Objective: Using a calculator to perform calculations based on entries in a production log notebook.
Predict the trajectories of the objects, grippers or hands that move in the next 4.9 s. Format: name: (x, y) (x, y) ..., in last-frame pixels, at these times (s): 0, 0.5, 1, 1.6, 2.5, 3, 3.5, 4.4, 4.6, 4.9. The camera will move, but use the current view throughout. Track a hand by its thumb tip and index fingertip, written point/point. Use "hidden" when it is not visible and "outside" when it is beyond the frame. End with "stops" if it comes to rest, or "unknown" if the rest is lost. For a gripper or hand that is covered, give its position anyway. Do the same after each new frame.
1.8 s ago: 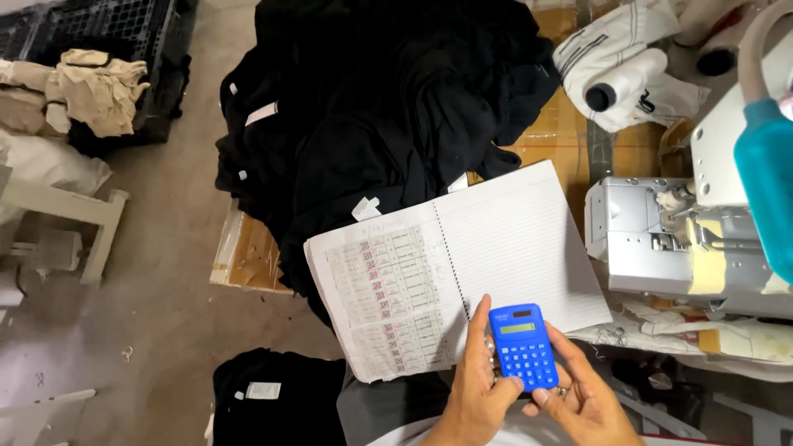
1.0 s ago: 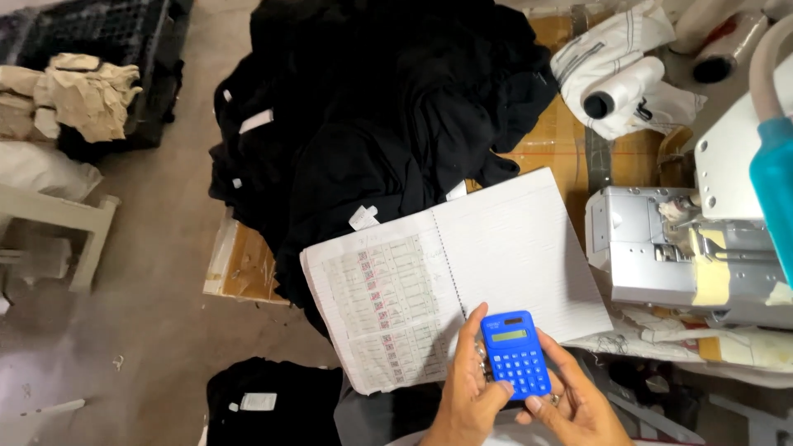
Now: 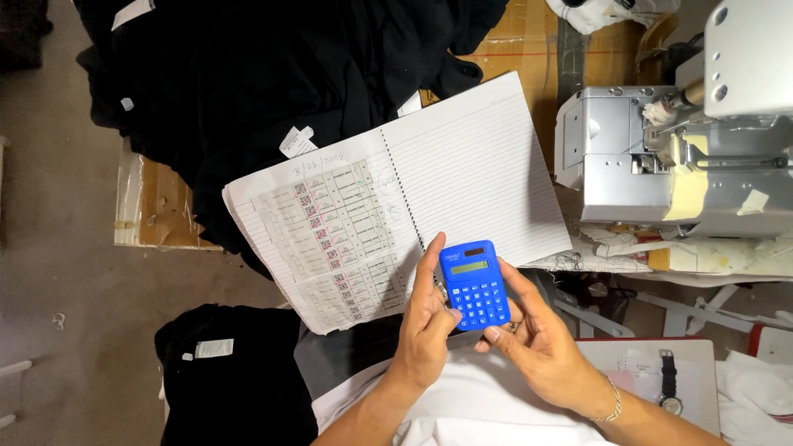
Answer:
left hand: (455, 320)/(441, 235) (457, 311)/(440, 238) (454, 307)/(438, 237) (454, 303)/(438, 234) (454, 322)/(441, 237) (458, 325)/(443, 237) (466, 334)/(441, 241) (456, 306)/(440, 238) (455, 309)/(441, 239) (458, 328)/(440, 237)

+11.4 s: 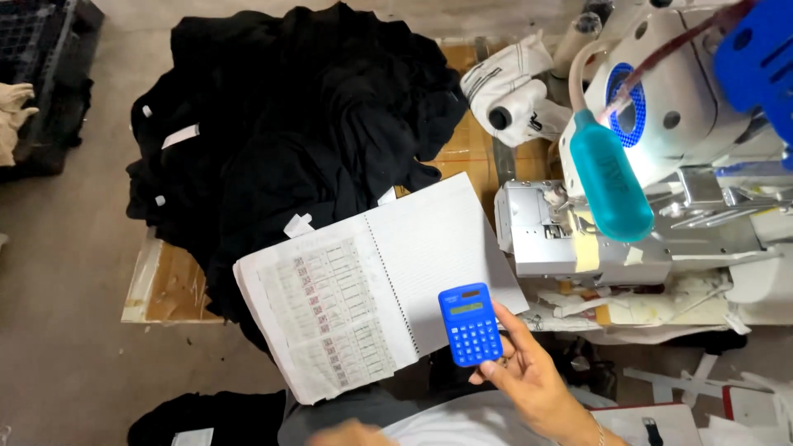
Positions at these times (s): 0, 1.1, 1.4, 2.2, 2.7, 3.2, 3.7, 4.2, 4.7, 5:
blue pocket calculator: (470, 325) (463, 328) stops
left hand: (373, 439)/(381, 441) (458, 368)/(437, 290) (455, 368)/(436, 291) (445, 363)/(430, 288) (450, 362)/(421, 284) (453, 362)/(418, 286) (455, 358)/(422, 286) (438, 366)/(427, 284) (443, 363)/(427, 286) (444, 365)/(429, 288)
right hand: (484, 368)/(490, 301) (475, 373)/(479, 307) (474, 373)/(479, 307) (470, 373)/(475, 305) (464, 375)/(469, 307) (464, 380)/(469, 310) (465, 381)/(471, 312) (468, 375)/(473, 307) stops

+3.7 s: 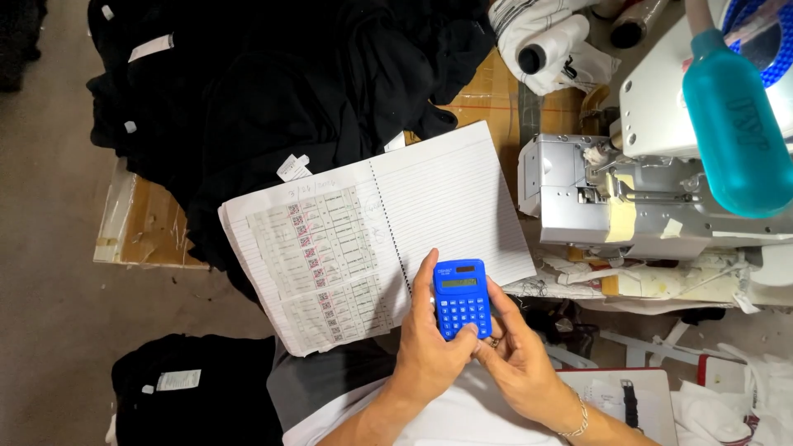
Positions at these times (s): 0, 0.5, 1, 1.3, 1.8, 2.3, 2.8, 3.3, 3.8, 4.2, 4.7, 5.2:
left hand: (464, 330)/(432, 251) (445, 338)/(438, 250) (451, 335)/(438, 252) (452, 337)/(439, 253) (452, 341)/(441, 255) (462, 338)/(435, 252) (471, 328)/(426, 248) stops

